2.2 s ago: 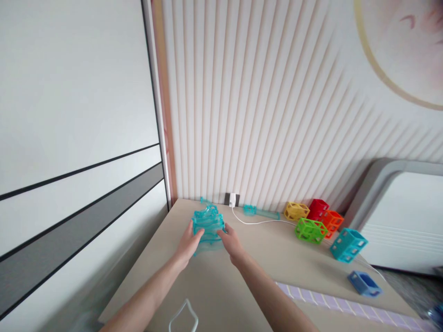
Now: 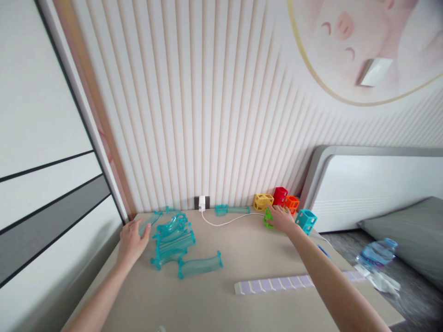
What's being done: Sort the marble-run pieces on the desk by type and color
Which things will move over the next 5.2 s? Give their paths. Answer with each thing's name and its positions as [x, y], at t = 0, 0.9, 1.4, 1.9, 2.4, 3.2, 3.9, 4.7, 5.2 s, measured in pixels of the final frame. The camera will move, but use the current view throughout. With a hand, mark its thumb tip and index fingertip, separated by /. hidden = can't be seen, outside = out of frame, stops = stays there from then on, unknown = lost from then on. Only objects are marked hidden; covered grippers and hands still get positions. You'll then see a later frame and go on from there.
green cube: [268, 218] [148, 234] [137, 244] [142, 256] [145, 256] [144, 247] [147, 244] stops
green cube: hidden [146, 254] [131, 267] [138, 276] [136, 283] [127, 292] [132, 287] stops
green cube: hidden [180, 222] [174, 225] [180, 217] [188, 216] [183, 214] [184, 209] stops
green cube: hidden [180, 243] [178, 232] [181, 228] [187, 231] [185, 221] [192, 230] [201, 244] [201, 244]
yellow cube: [260, 201] [260, 201] [260, 201] [260, 201] [260, 201] [260, 201] [260, 201] [257, 202] [222, 211]
yellow cube: [268, 201] [268, 201] [268, 201] [268, 201] [268, 201] [268, 201] [268, 201] [250, 203] [234, 205]
left hand: [149, 225]/[145, 220] [155, 234]/[148, 220] [143, 241]/[139, 230] [147, 257]/[146, 246] [148, 260]/[150, 257] [146, 268]/[143, 243] [149, 266]/[148, 246] [156, 256]/[154, 249] [193, 238]/[198, 228]
right hand: [266, 216]/[266, 207] [176, 218]/[181, 218] [170, 217]/[173, 217] [176, 212]/[177, 213] [183, 213]/[184, 213] [178, 207]/[180, 208] [193, 247]/[195, 241] [256, 201]/[258, 196] [236, 205]/[232, 203]

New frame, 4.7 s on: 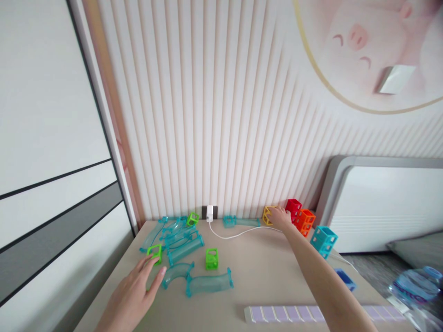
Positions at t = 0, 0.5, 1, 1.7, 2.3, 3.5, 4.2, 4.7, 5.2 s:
yellow cube: [268, 215] [231, 223] [202, 236] [198, 256] [193, 246] [128, 263] [128, 261] stops
yellow cube: hidden hidden [200, 250] [195, 277] [190, 280] [134, 279] [143, 276] stops
yellow cube: hidden hidden [216, 235] [214, 254] [210, 261] [216, 258] [214, 258] [211, 260] [206, 267]
yellow cube: [259, 217] [244, 218] [218, 249] [215, 276] [211, 281] [222, 261] [211, 270] [219, 263] [221, 255]
left hand: [163, 269]/[161, 260] [201, 252]/[206, 241] [188, 253]/[195, 238] [195, 275]/[202, 256] [193, 282]/[201, 256] [135, 268]/[138, 270] [147, 275]/[144, 264] [152, 273]/[143, 270] [153, 271]/[144, 267]
right hand: [266, 213]/[269, 208] [246, 218]/[241, 215] [222, 263]/[215, 247] [224, 279]/[210, 266] [220, 284]/[207, 268] [226, 265]/[217, 254] [218, 274]/[211, 262] [223, 275]/[217, 260] [233, 255]/[214, 252]

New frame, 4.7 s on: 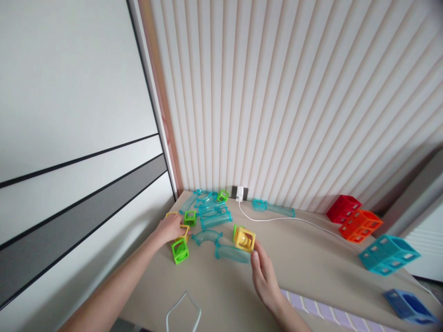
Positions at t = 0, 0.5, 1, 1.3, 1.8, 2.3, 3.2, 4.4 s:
yellow cube: [240, 236] [236, 241] [235, 237] [233, 238] [231, 241] [216, 245] [168, 239] [166, 251]
yellow cube: [246, 241] [249, 235] [243, 238] [241, 240] [240, 241] [225, 247] [241, 218] [239, 219]
blue cube: [408, 307] [408, 307] [408, 307] [408, 307] [408, 307] [408, 307] [408, 307] [402, 296]
left hand: [188, 232]/[182, 228] [189, 231]/[182, 226] [187, 229]/[182, 222] [187, 229]/[182, 219] [184, 227]/[181, 227] [221, 271]/[228, 229] [177, 240]/[169, 231] [172, 251]/[167, 236]
right hand: [251, 252]/[245, 238] [264, 238]/[243, 230] [251, 243]/[241, 235] [249, 244]/[240, 236] [247, 245]/[238, 237] [230, 251]/[223, 239] [239, 224]/[234, 208] [386, 280]/[396, 273]

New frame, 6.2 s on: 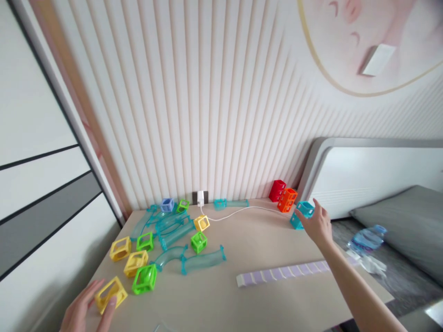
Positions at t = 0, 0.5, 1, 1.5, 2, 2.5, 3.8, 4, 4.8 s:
teal cube: [298, 222] [297, 221] [216, 244] [185, 277] [141, 216] [155, 208] [154, 211] stops
teal cube: [302, 215] [302, 214] [225, 229] [196, 252] [211, 242] [208, 252] [171, 214] [175, 215] [177, 217]
teal cube: [307, 208] [307, 208] [234, 215] [201, 232] [213, 228] [206, 235] [179, 254] [169, 248] [181, 244]
right hand: [296, 207]/[312, 198] [297, 214]/[303, 216] [230, 227]/[226, 222] [200, 240]/[196, 239] [211, 239]/[209, 226] [206, 249]/[208, 227] [172, 271]/[167, 248] [167, 263]/[166, 242] [286, 193]/[289, 190]

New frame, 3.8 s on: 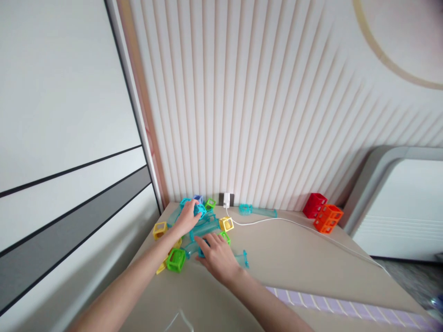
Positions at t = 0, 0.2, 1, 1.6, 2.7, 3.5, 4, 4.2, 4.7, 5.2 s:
teal cube: [204, 247] [196, 239] [206, 239] stops
orange cube: [322, 224] [322, 224] [321, 224] [232, 248] [132, 277] [138, 278] stops
orange cube: [328, 219] [328, 219] [328, 217] [242, 235] [256, 248] [203, 260] [168, 202] [171, 203] stops
orange cube: [334, 212] [334, 212] [334, 211] [251, 221] [251, 235] [225, 262] [243, 237] stops
left hand: [198, 212]/[199, 205] [203, 212]/[204, 205] [208, 216]/[209, 214] [228, 257]/[227, 224] [137, 279]/[132, 269] [194, 264]/[204, 247] [170, 205]/[167, 204] [173, 206]/[169, 205] [176, 205]/[172, 205] [169, 197]/[164, 196]
right hand: [197, 260]/[194, 239] [193, 252]/[194, 234] [325, 210]/[329, 207] [248, 235]/[241, 226] [255, 240]/[252, 236] [223, 271]/[215, 246] [241, 241]/[235, 228] [239, 241]/[233, 226] [284, 199]/[284, 193] [314, 199]/[320, 200]

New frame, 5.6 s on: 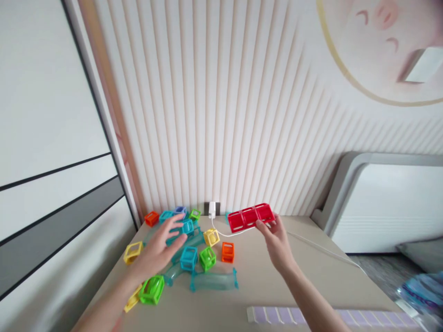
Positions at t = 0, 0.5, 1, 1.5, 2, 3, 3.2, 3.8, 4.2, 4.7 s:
red cube: [237, 221] [181, 291] [191, 317] stops
red cube: [250, 217] [212, 255] [212, 266] [190, 284] [154, 226] [155, 230] stops
red cube: [264, 213] [226, 249] [223, 256] [204, 278] [239, 229] [217, 223] stops
small translucent teal tube piece: [232, 218] [232, 218] [232, 218] [232, 218] [232, 218] [229, 218] [230, 220] [202, 219] [195, 232] [177, 233]
left hand: [181, 233]/[180, 217] [184, 298]/[184, 271] outside/[203, 293] [193, 295]/[194, 268] [154, 230]/[157, 219] [155, 234]/[158, 221] [156, 235]/[158, 223] [152, 231]/[151, 221] [139, 224]/[142, 219] [151, 220]/[156, 216]
right hand: [260, 219]/[263, 215] [220, 261]/[228, 248] [220, 269]/[224, 254] [199, 300]/[208, 287] [238, 237]/[237, 229] [227, 223]/[228, 217] [228, 225]/[229, 219] [207, 225]/[202, 215] [199, 236]/[192, 229] [183, 238]/[175, 233]

